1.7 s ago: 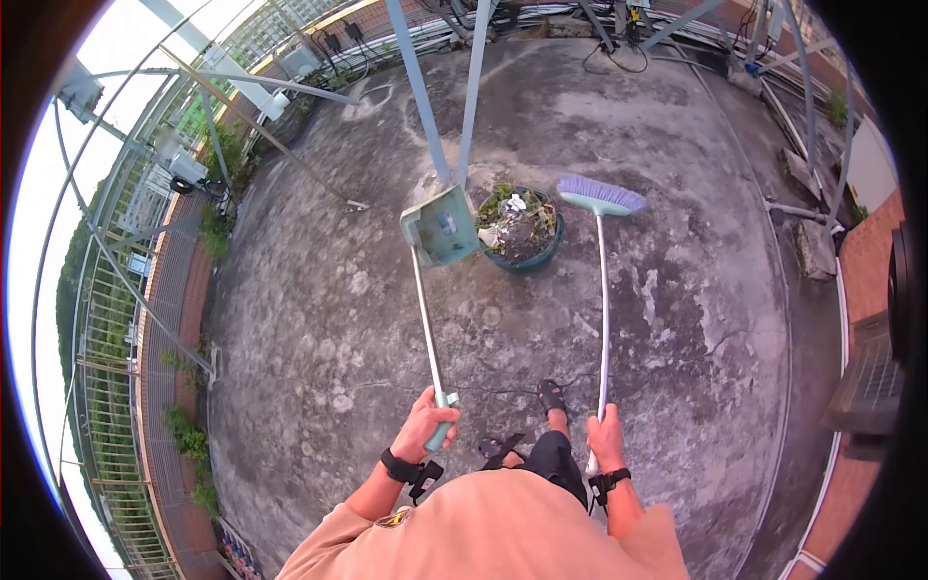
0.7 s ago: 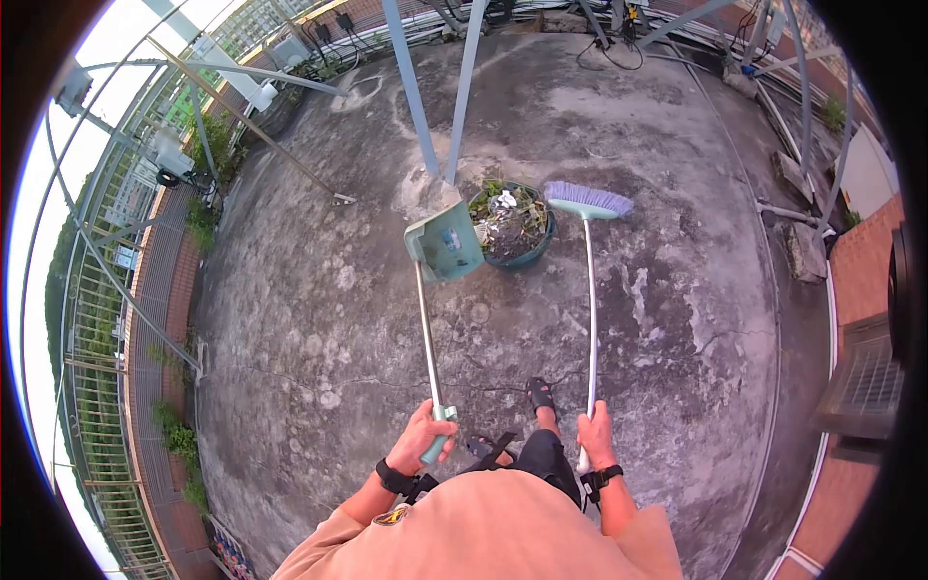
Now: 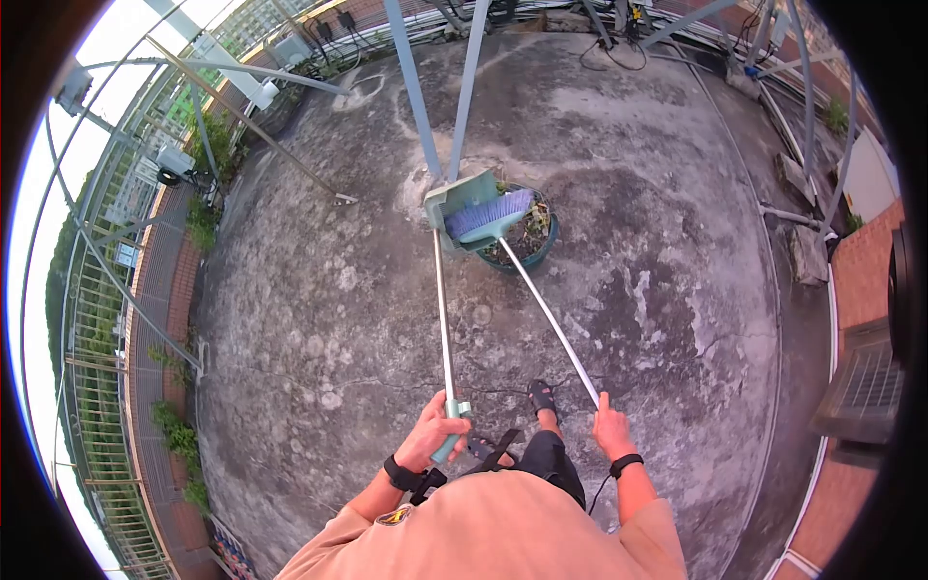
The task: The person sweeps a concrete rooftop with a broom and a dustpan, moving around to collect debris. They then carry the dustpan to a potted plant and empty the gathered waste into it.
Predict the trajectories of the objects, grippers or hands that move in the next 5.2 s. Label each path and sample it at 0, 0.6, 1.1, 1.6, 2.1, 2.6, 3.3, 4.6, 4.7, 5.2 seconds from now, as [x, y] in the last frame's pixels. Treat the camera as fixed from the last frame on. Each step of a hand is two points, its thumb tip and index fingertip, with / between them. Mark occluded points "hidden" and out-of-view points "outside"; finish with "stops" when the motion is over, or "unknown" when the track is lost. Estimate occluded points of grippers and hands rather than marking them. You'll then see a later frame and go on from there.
green long-handled dustpan: [455, 203] [472, 180] [448, 182] [470, 188] [467, 217] [475, 199] [413, 196] [340, 359] [344, 347] [340, 342]
broom with purple bristles: [490, 222] [499, 223] [491, 202] [458, 211] [477, 238] [455, 218] [518, 198] [337, 273] [326, 256] [338, 264]
left hand: [468, 425]/[464, 397] [464, 425]/[459, 390] [472, 427]/[467, 399] [478, 439]/[473, 410] [482, 451]/[476, 420] [492, 437]/[485, 403] [466, 426]/[455, 394] [368, 405]/[373, 406] [369, 397]/[373, 396] [366, 377]/[372, 381]
right hand: [598, 414]/[606, 396] [575, 414]/[577, 424] [619, 386]/[629, 387] [642, 378]/[649, 373] [678, 349]/[684, 342] [652, 360]/[660, 355] [653, 379]/[661, 380] [427, 291]/[429, 289] [404, 270]/[407, 267] [420, 286]/[420, 283]

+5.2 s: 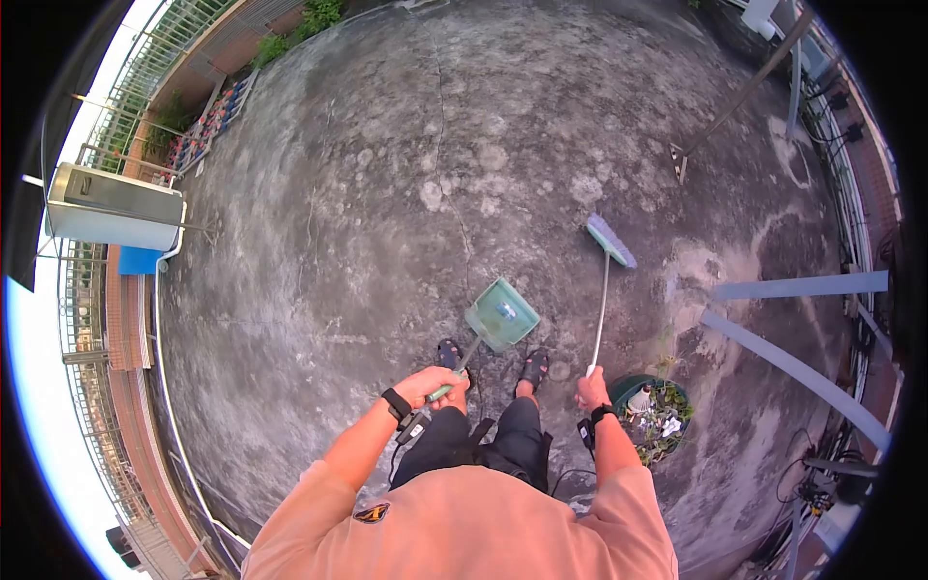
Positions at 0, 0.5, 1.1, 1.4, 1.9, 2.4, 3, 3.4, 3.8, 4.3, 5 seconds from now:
green long-handled dustpan: [502, 315] [449, 316] [431, 299] [424, 294] [390, 296] [381, 264] [384, 263] [360, 271] [347, 286] [320, 290] [291, 310]
broom with purple bristles: [610, 242] [499, 308] [521, 201] [509, 244] [433, 275] [466, 167] [416, 246] [424, 187] [394, 280] [357, 184] [323, 295]
left hand: [460, 379]/[457, 385] [464, 373]/[463, 375] [447, 366]/[445, 368] [448, 351]/[446, 353] [428, 337]/[425, 340] [392, 318]/[392, 324] [394, 306]/[395, 311] [386, 303]/[387, 309] [380, 302]/[381, 307] [348, 324]/[347, 329] [313, 320]/[313, 326]
right hand: [584, 380]/[589, 374] [532, 470]/[537, 460] [576, 327]/[586, 310] [547, 375]/[549, 357] [502, 405]/[521, 377] [513, 267]/[520, 243] [529, 338]/[527, 312] [484, 276]/[490, 252] [501, 361]/[502, 336] [438, 232]/[442, 212] [403, 333]/[407, 316]

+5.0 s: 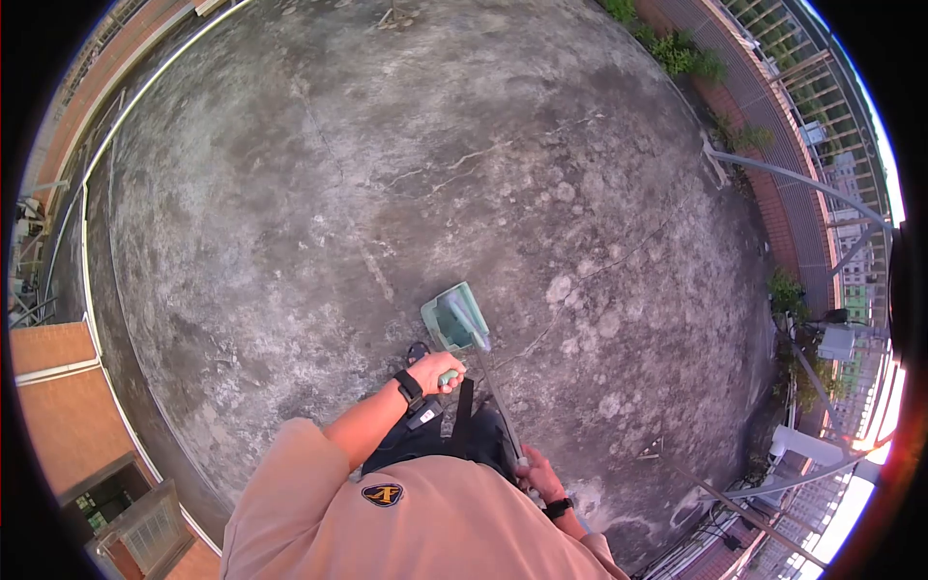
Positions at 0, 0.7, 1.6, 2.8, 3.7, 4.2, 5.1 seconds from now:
green long-handled dustpan: [450, 320] [479, 292] [429, 269] [422, 210] [394, 195] [344, 189] [369, 138]
broom with purple bristles: [468, 320] [548, 232] [530, 195] [506, 143] [465, 133] [388, 205] [422, 97]
left hand: [464, 369]/[459, 373] [465, 349]/[463, 354] [455, 324]/[451, 328] [435, 263]/[434, 271] [405, 235]/[405, 239] [373, 214]/[371, 218] [367, 178]/[371, 182]
right hand: [518, 471]/[520, 448] [561, 359]/[568, 330] [560, 297]/[562, 279] [547, 241]/[548, 224] [538, 224]/[535, 210] [493, 298]/[491, 275] [496, 176]/[491, 159]

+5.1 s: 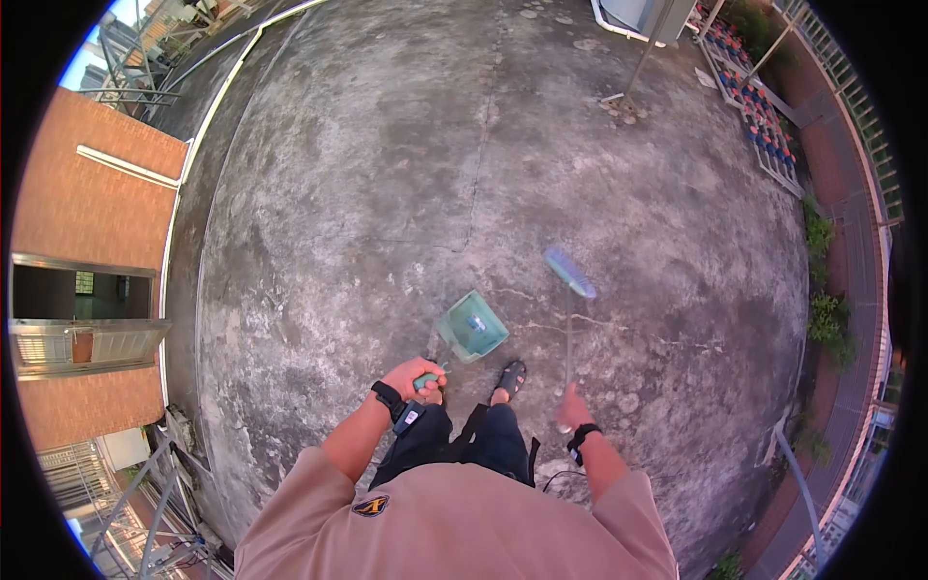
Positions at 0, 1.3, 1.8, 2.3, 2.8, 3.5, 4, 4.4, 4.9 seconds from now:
green long-handled dustpan: [473, 326] [399, 271] [451, 254] [569, 235] [577, 223] [603, 252] [633, 323] [665, 389] [678, 371]
broom with purple bristles: [570, 273] [435, 281] [546, 237] [669, 259] [600, 236] [632, 300] [667, 369] [657, 488] [657, 373]
left hand: [440, 371]/[440, 379] [406, 313]/[403, 317] [429, 305]/[428, 310] [529, 276]/[525, 285] [536, 242]/[531, 249] [558, 262]/[552, 262] [584, 294]/[576, 294] [631, 365]/[626, 365] [658, 339]/[654, 336]
right hand: [559, 411]/[572, 388] [474, 434]/[482, 410] [565, 396]/[578, 375] [616, 353]/[630, 345] [574, 387]/[577, 374] [517, 357]/[532, 361] [548, 444]/[556, 439] [583, 477]/[584, 480] [552, 411]/[553, 407]

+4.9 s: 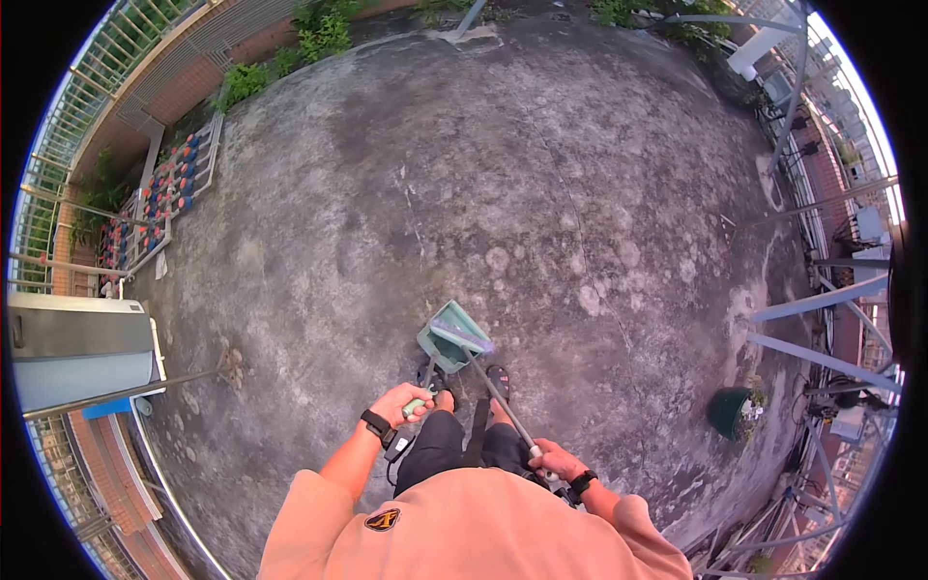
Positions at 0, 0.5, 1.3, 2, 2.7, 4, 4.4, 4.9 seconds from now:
green long-handled dustpan: [450, 341] [495, 324] [635, 290] [646, 285] [710, 317] [717, 240] [723, 247] [735, 247]
broom with purple bristles: [460, 336] [566, 297] [646, 291] [694, 301] [703, 341] [684, 273] [721, 272] [741, 267]
left hand: [428, 396]/[428, 400] [465, 387]/[462, 388] [610, 332]/[607, 335] [616, 321]/[613, 323] [690, 325]/[687, 328] [714, 261]/[711, 261] [713, 255]/[711, 256] [727, 257]/[726, 259]
right hand: [532, 463]/[529, 449] [580, 436]/[583, 423] [621, 418]/[625, 411] [669, 405]/[670, 406] [657, 434]/[658, 431] [684, 383]/[682, 385] [725, 369]/[725, 371] [723, 335]/[724, 336]

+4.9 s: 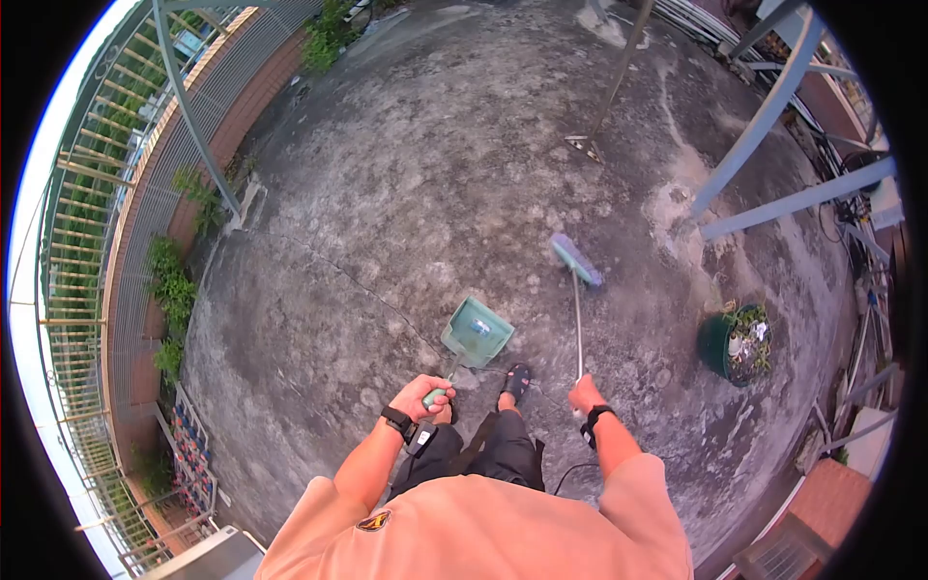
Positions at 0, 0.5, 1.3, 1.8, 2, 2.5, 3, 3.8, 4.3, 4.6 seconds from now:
green long-handled dustpan: [477, 332] [443, 336] [343, 311] [334, 307] [336, 290] [340, 255] [318, 278] [278, 317] [267, 304] [262, 290]
broom with purple bristles: [576, 261] [485, 329] [419, 232] [370, 274] [361, 208] [372, 196] [327, 237] [323, 303] [260, 238] [265, 227]
left hand: [447, 383]/[445, 388] [440, 379]/[440, 383] [365, 343]/[365, 345] [353, 342]/[352, 345] [352, 328]/[352, 332] [345, 292]/[350, 295] [335, 308]/[337, 311] [297, 311]/[298, 314] [286, 311]/[289, 314] [283, 305]/[285, 305]
right hand: [571, 393]/[579, 387] [570, 463]/[575, 456] [486, 350]/[490, 335] [487, 359]/[488, 338] [474, 263]/[467, 238] [470, 251]/[460, 235] [436, 247]/[434, 232] [411, 291]/[408, 277] [323, 201]/[320, 196] [328, 208]/[322, 206]

